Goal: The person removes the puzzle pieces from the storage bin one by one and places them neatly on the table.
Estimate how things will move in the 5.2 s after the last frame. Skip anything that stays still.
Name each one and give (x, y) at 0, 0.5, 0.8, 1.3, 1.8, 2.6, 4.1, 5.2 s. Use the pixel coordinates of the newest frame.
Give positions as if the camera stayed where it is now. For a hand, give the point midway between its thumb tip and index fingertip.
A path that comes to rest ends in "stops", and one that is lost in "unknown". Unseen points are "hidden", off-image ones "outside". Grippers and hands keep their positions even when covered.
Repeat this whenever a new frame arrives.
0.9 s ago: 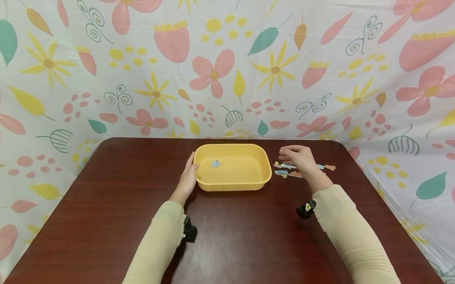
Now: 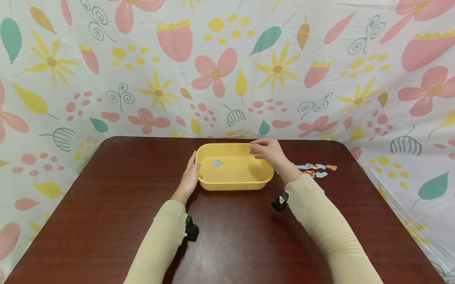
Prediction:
light blue puzzle piece: (217, 163) (217, 163) (217, 163) (217, 163) (216, 163) (217, 162) (247, 154) (280, 157)
right hand: (258, 144) (242, 147) (234, 149) (224, 154) (223, 160) (226, 161) (256, 151) (291, 152)

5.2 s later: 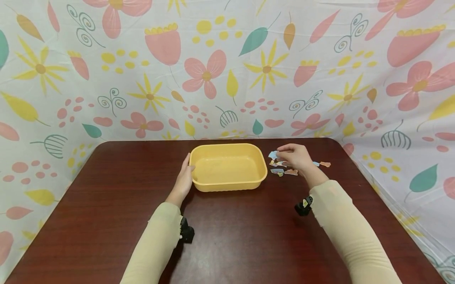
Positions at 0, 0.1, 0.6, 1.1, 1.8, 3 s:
light blue puzzle piece: (273, 155) (277, 155) (294, 157) (308, 161) (326, 170) hidden
right hand: (284, 151) (288, 151) (306, 153) (320, 157) (337, 167) (307, 143)

